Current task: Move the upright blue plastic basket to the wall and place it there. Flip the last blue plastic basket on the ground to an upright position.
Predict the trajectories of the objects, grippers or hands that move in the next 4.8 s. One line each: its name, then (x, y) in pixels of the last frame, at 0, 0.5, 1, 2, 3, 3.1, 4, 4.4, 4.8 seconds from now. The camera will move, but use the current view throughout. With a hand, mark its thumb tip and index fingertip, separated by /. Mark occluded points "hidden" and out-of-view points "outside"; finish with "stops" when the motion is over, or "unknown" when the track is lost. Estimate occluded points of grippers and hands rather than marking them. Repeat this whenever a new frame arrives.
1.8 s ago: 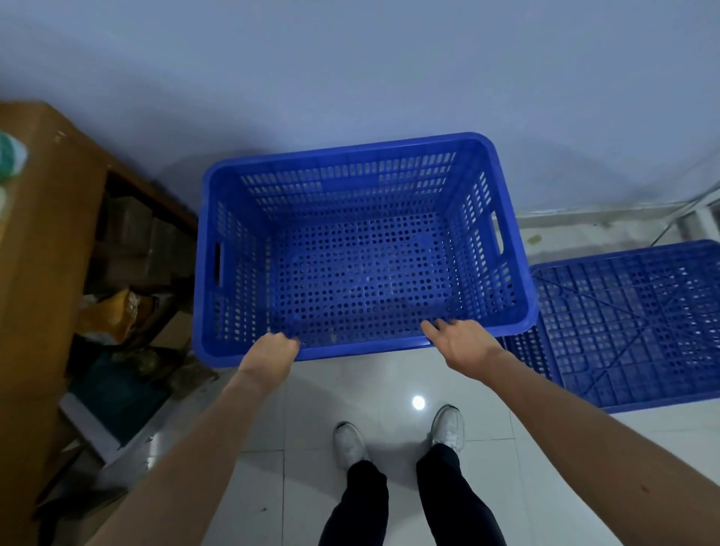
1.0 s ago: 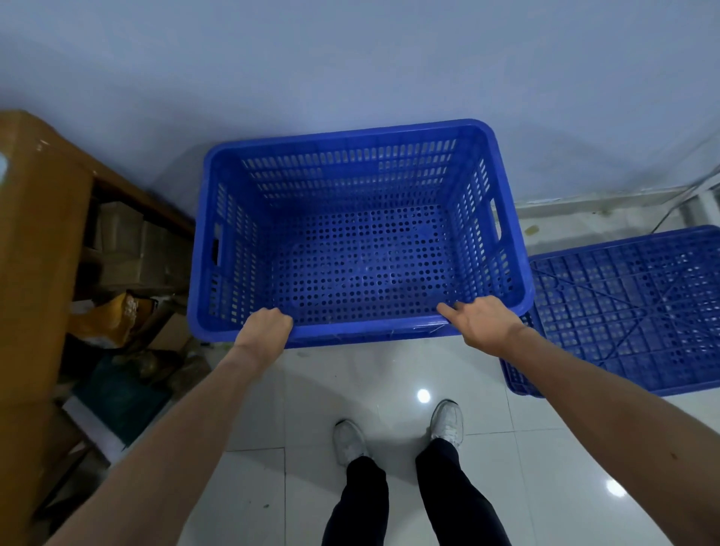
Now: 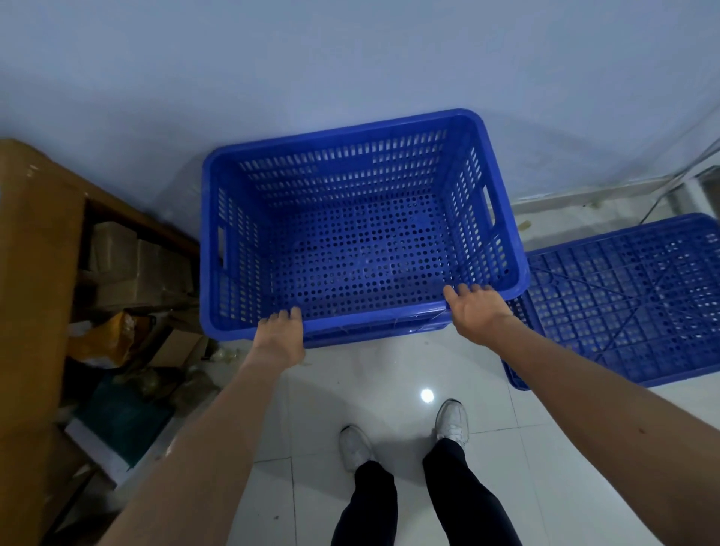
blue perforated plastic basket: (360, 236) (445, 222) stops
blue perforated plastic basket: (630, 304) (630, 304) (630, 304) (630, 304) (630, 304) (633, 304) (692, 409) (707, 456) outside
left hand: (297, 346)/(295, 318) (334, 364)/(317, 314) (461, 367)/(449, 338) outside (585, 265)/(589, 246) (581, 265)/(584, 242) (639, 335)/(653, 337) (665, 390)/(658, 381) (686, 415)/(670, 398)
right hand: (463, 308)/(453, 287) (486, 355)/(480, 310) (622, 474)/(623, 432) outside (661, 388)/(663, 399) (656, 382)/(657, 392) (696, 505)/(694, 516) outside outside

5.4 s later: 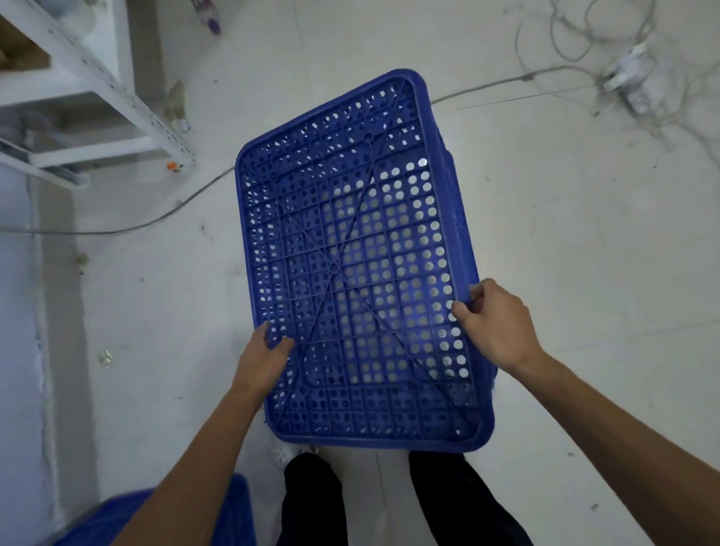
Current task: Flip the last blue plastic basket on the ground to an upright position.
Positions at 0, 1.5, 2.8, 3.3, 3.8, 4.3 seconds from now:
blue perforated plastic basket: (360, 270) (295, 280) (302, 275) (270, 289) (289, 277) (300, 269)
left hand: (293, 334)/(282, 322) (209, 355)/(196, 354) (221, 347)/(207, 336) (194, 344)/(182, 345) (204, 355)/(190, 361) (232, 351)/(225, 360)
right hand: (454, 300)/(468, 302) (394, 313)/(376, 343) (321, 343)/(321, 360) (197, 394)/(212, 369) (250, 335)/(276, 328) (368, 258)/(381, 245)

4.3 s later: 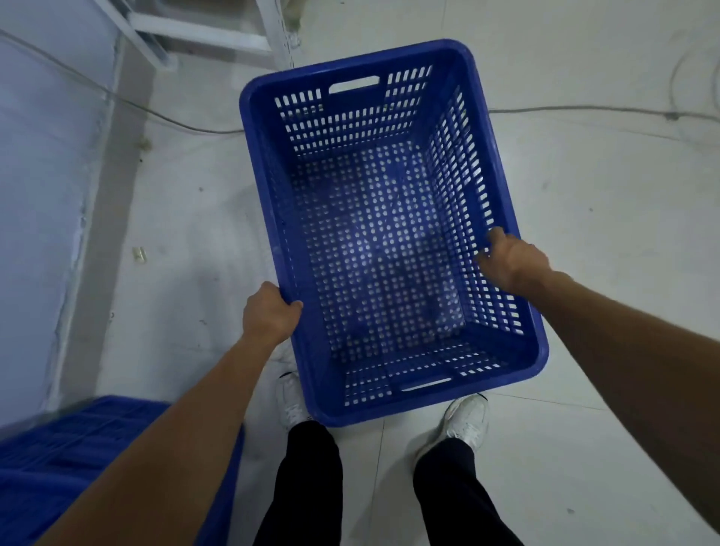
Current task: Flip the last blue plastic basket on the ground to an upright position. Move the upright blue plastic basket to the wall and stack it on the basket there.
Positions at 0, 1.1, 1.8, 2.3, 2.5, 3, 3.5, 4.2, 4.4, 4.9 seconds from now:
blue perforated plastic basket: (385, 236) (413, 267) outside hidden hidden hidden hidden hidden hidden hidden
left hand: (301, 299)/(289, 306) (288, 262)/(276, 252) unknown
right hand: (483, 252)/(496, 242) (531, 250)/(546, 249) unknown

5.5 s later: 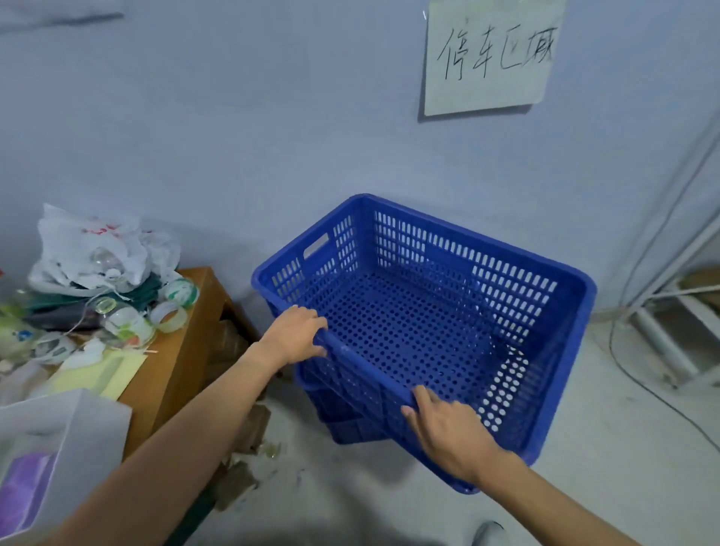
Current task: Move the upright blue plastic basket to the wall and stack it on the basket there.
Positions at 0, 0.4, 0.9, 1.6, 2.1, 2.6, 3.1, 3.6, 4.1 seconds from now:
blue perforated plastic basket: (425, 332) (421, 335) (410, 305) (414, 273) (410, 270) (408, 270) (410, 268) (417, 270) (414, 284)
left hand: (330, 355)/(322, 331) (315, 336)/(309, 334) (339, 335)/(332, 338) (341, 328)/(346, 317) (328, 333)/(336, 317) (336, 339)/(334, 317) (339, 334)/(334, 318) (356, 346)/(336, 301) (357, 380)/(345, 327)
right hand: (400, 410)/(415, 406) (424, 407)/(438, 410) (473, 349)/(474, 342) (483, 295)/(479, 288) (468, 297)/(481, 296) (468, 299)/(483, 299) (468, 299)/(486, 303) (470, 302)/(485, 300) (464, 325)/(478, 295)

